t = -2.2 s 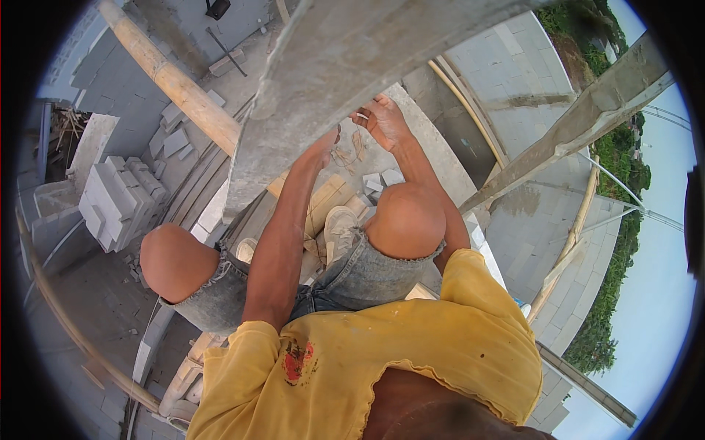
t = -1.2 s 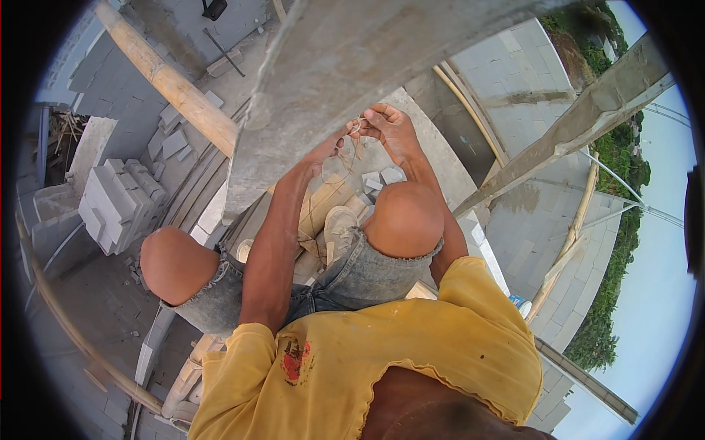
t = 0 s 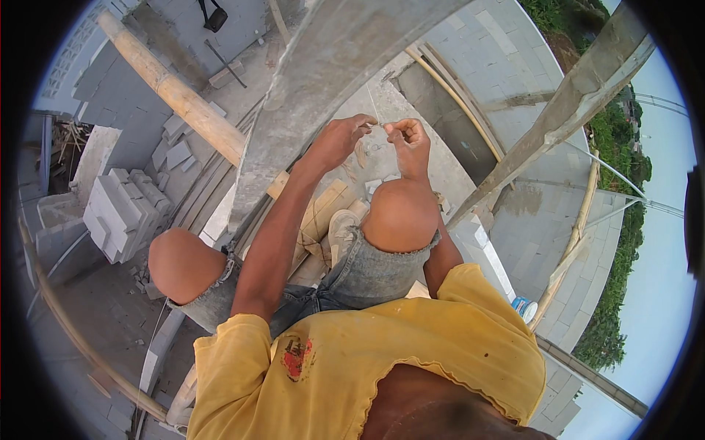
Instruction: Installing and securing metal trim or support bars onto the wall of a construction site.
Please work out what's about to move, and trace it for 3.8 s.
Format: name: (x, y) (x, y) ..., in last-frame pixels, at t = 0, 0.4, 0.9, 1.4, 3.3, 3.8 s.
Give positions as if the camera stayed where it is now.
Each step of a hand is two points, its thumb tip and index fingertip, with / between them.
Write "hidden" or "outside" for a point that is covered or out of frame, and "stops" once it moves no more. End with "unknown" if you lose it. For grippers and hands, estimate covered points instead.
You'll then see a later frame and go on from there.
thin white string line: (380, 123) (369, 124) (367, 125) (363, 124) (383, 93) (371, 107)
left hand: (365, 131)/(374, 121) (359, 139)/(368, 137) (358, 138)/(362, 134) (351, 139)/(356, 134) (322, 89)/(320, 86) (331, 85)/(331, 82)
right hand: (389, 126)/(395, 127) (378, 118)/(385, 116) (375, 118)/(378, 112) (368, 119)/(367, 112) (404, 105)/(412, 108) (376, 133)/(380, 133)

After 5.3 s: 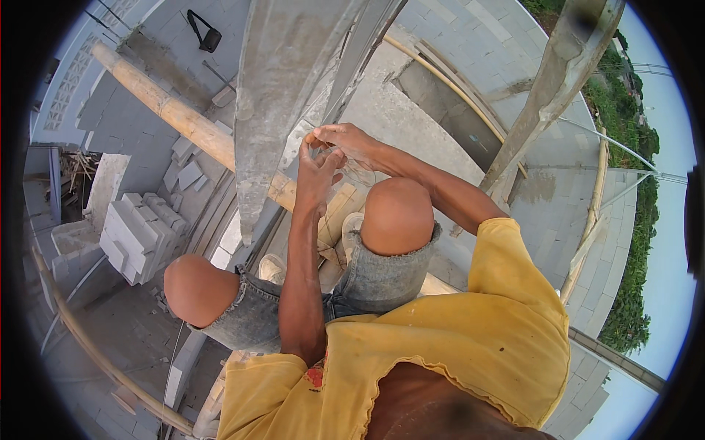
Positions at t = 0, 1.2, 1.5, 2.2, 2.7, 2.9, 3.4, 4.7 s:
thin white string line: (317, 145) (326, 89) (288, 117) (293, 155) (352, 82) (354, 79) (365, 87) (304, 122)
left hand: (339, 149)/(318, 136) (206, 112)/(208, 105) (221, 121)/(222, 113) (191, 231)/(210, 222) (316, 98)/(315, 93) (316, 92)/(318, 85) (323, 92)/(325, 84) (322, 139)/(322, 137)
right hand: (318, 132)/(313, 145) (372, 88)/(362, 90) (330, 102)/(319, 109) (371, 132)/(366, 123) (393, 75)/(388, 73) (390, 72)/(384, 70) (402, 102)/(395, 102) (308, 120)/(295, 124)

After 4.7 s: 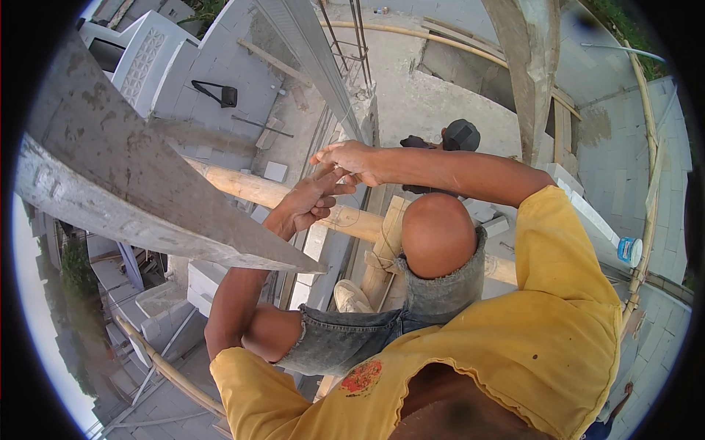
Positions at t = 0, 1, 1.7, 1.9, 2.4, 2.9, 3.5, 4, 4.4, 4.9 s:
thin white string line: (322, 163) (326, 75) (321, 99) (340, 133) (330, 154) (299, 156) (305, 56) (346, 117) (344, 142) (312, 85)
left hand: (341, 174)/(345, 169) (297, 59)/(299, 50) (296, 104)/(292, 85) (317, 155)/(316, 150) (325, 142)/(334, 150) (298, 132)/(304, 141) (285, 52)/(285, 45) (307, 119)/(305, 117) (349, 129)/(354, 134) (278, 79)/(279, 74)
right hand: (324, 159)/(315, 166) (361, 79)/(337, 81) (353, 105)/(355, 103) (359, 121)/(354, 128) (337, 170)/(326, 169) (299, 184)/(311, 181) (331, 74)/(321, 79) (399, 127)/(392, 124) (340, 170)/(339, 181) (358, 93)/(351, 91)

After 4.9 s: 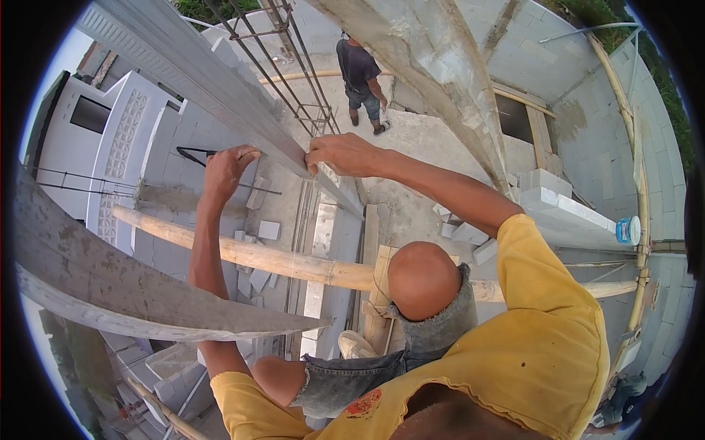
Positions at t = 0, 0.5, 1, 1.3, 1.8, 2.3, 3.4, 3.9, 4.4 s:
thin white string line: (284, 157) (295, 137) (312, 182) (305, 196) (301, 159) hidden (318, 185) (289, 171) (296, 169)
left hand: (253, 156)/(253, 150) (285, 131)/(289, 122) (302, 186)/(291, 173) (311, 179)/(294, 168) (290, 177)/(285, 167) (288, 160)/(285, 158) (317, 195)/(325, 198) (274, 175)/(276, 169) (286, 172)/(292, 169)
right hand: (327, 159)/(320, 158) (314, 152)/(306, 151) (329, 186)/(333, 184) (306, 204)/(309, 218) (309, 171)/(315, 137) (291, 166)/(304, 148) (319, 178)/(306, 148) (299, 176)/(309, 154) (297, 173)/(311, 154)

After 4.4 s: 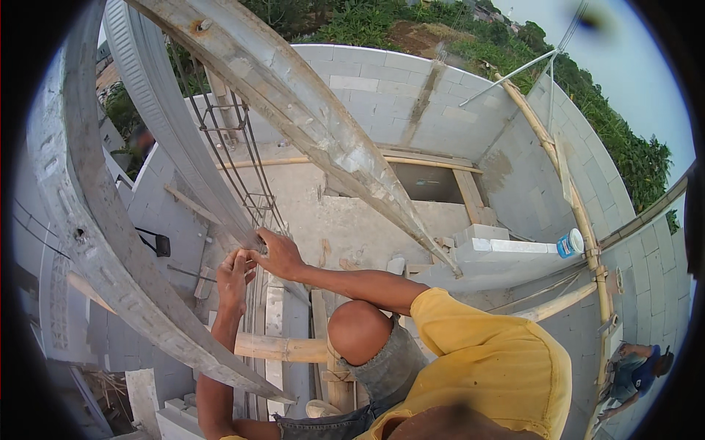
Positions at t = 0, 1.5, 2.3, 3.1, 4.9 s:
thin white string line: (249, 250) (250, 248) (254, 248) (251, 250) outside
left hand: (242, 251)/(245, 250) (254, 252)/(255, 256) (260, 255)/(247, 248) (261, 258)/(244, 248) (159, 397)/(177, 367)
right hand: (250, 253)/(261, 237) (258, 255)/(256, 230) (254, 257)/(260, 235) (253, 253)/(250, 225) (224, 222)/(236, 196)

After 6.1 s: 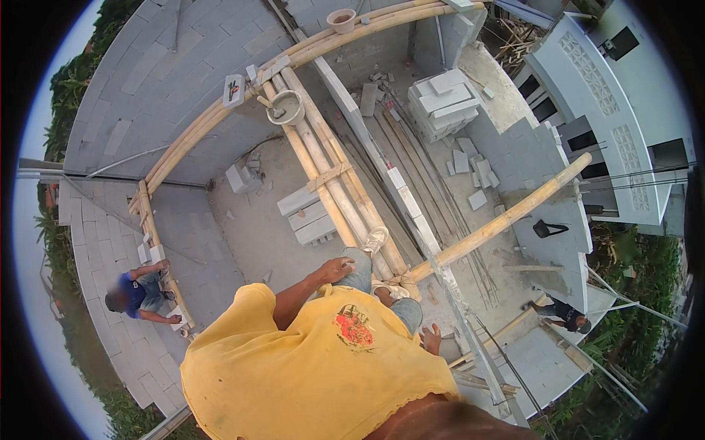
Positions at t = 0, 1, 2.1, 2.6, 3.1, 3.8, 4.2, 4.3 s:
left hand: (354, 268)/(354, 261) (323, 290)/(323, 282) (219, 212)/(224, 217) (201, 159)/(205, 167) (196, 136)/(198, 144) (146, 148)/(146, 156) (186, 57)/(186, 66) (188, 43)/(187, 50)
right hand: (424, 327)/(435, 324) (438, 292)/(443, 282) (392, 185)/(399, 182) (365, 111)/(372, 109) (339, 85)/(347, 84) (307, 56)/(313, 56) outside outside

